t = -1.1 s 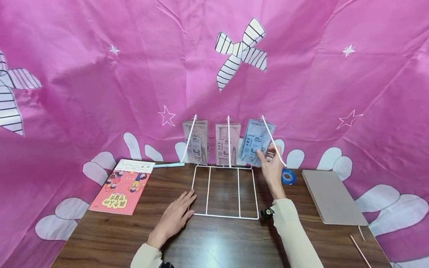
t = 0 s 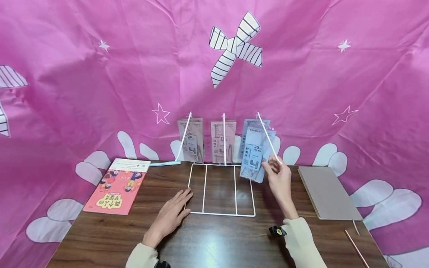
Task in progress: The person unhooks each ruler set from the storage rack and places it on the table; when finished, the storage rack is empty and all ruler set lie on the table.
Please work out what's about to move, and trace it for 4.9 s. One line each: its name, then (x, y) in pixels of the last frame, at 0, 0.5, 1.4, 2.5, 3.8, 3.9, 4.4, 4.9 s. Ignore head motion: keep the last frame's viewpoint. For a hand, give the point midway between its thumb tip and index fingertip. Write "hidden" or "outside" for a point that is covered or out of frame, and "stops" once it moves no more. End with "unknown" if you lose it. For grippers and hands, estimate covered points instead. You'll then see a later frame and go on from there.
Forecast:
blue packaged ruler set: (257, 154) (260, 164) (269, 188) (279, 198) (306, 214) (306, 215) (303, 216) (305, 204)
right hand: (270, 163) (274, 173) (285, 195) (295, 207) (321, 215) (321, 216) (324, 215) (304, 189)

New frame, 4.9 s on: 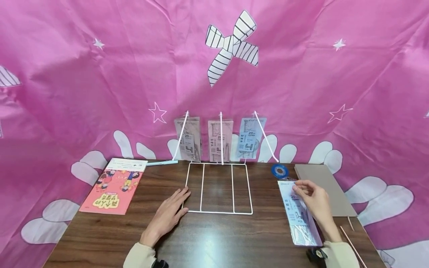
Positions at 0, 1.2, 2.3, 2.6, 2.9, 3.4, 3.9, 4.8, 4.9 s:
blue packaged ruler set: (251, 138) (252, 139) (256, 157) (258, 163) (260, 169) (264, 179) (270, 191) (277, 201) (275, 202)
right hand: (300, 187) (257, 149) (265, 169) (267, 174) (269, 178) (274, 189) (279, 205) (288, 214) (287, 214)

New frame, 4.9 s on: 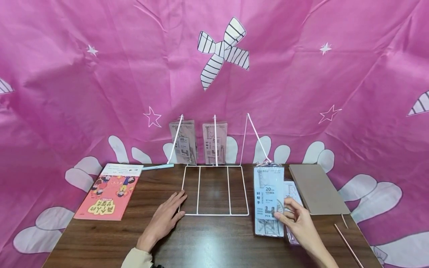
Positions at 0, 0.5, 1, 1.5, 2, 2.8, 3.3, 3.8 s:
blue packaged ruler set: (269, 201) (266, 205) (265, 209) (264, 209) (261, 197) stops
pink packaged ruler set: (215, 144) (215, 144) (215, 144) (215, 144) (215, 144) (216, 144) (215, 148) (216, 160)
right hand: (282, 213) (280, 213) (279, 215) (281, 214) (254, 184) (226, 148) (226, 150) (229, 162)

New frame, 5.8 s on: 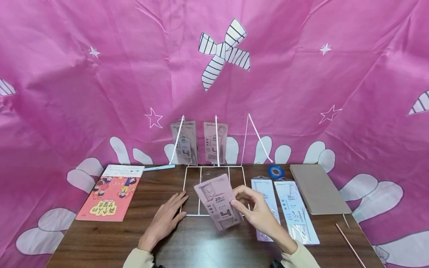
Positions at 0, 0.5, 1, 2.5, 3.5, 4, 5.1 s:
pink packaged ruler set: (219, 202) (203, 224) (202, 246) stops
pink packaged ruler set: (215, 143) (215, 143) (215, 143) (215, 142) (216, 151) (218, 159) (221, 181)
right hand: (235, 202) (214, 220) (203, 238) (226, 150) (227, 160) (230, 168) (235, 189)

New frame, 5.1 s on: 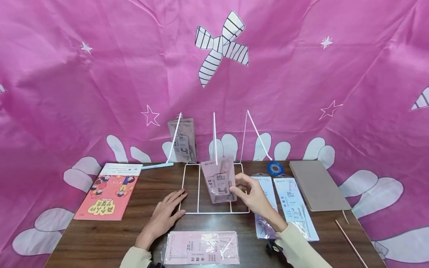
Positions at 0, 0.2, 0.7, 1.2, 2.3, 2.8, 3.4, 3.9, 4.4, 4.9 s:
pink packaged ruler set: (219, 180) (220, 185) (224, 192) (234, 196) (270, 244) (277, 251) (274, 252) stops
right hand: (234, 187) (236, 192) (240, 200) (252, 203) (279, 239) (285, 245) (277, 226) (251, 210) stops

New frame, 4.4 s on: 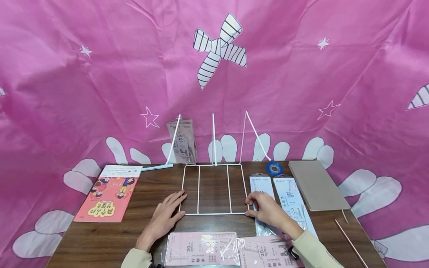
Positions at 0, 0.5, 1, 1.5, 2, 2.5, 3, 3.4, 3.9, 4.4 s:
gray packaged ruler set: (180, 142) (180, 142) (180, 142) (180, 142) (184, 144) (181, 148) (179, 155) (177, 165) (175, 177) (172, 188)
left hand: (189, 206) (185, 198) (174, 169) (176, 152) (180, 152) (176, 156) (173, 164) (170, 174) (168, 187) (163, 198)

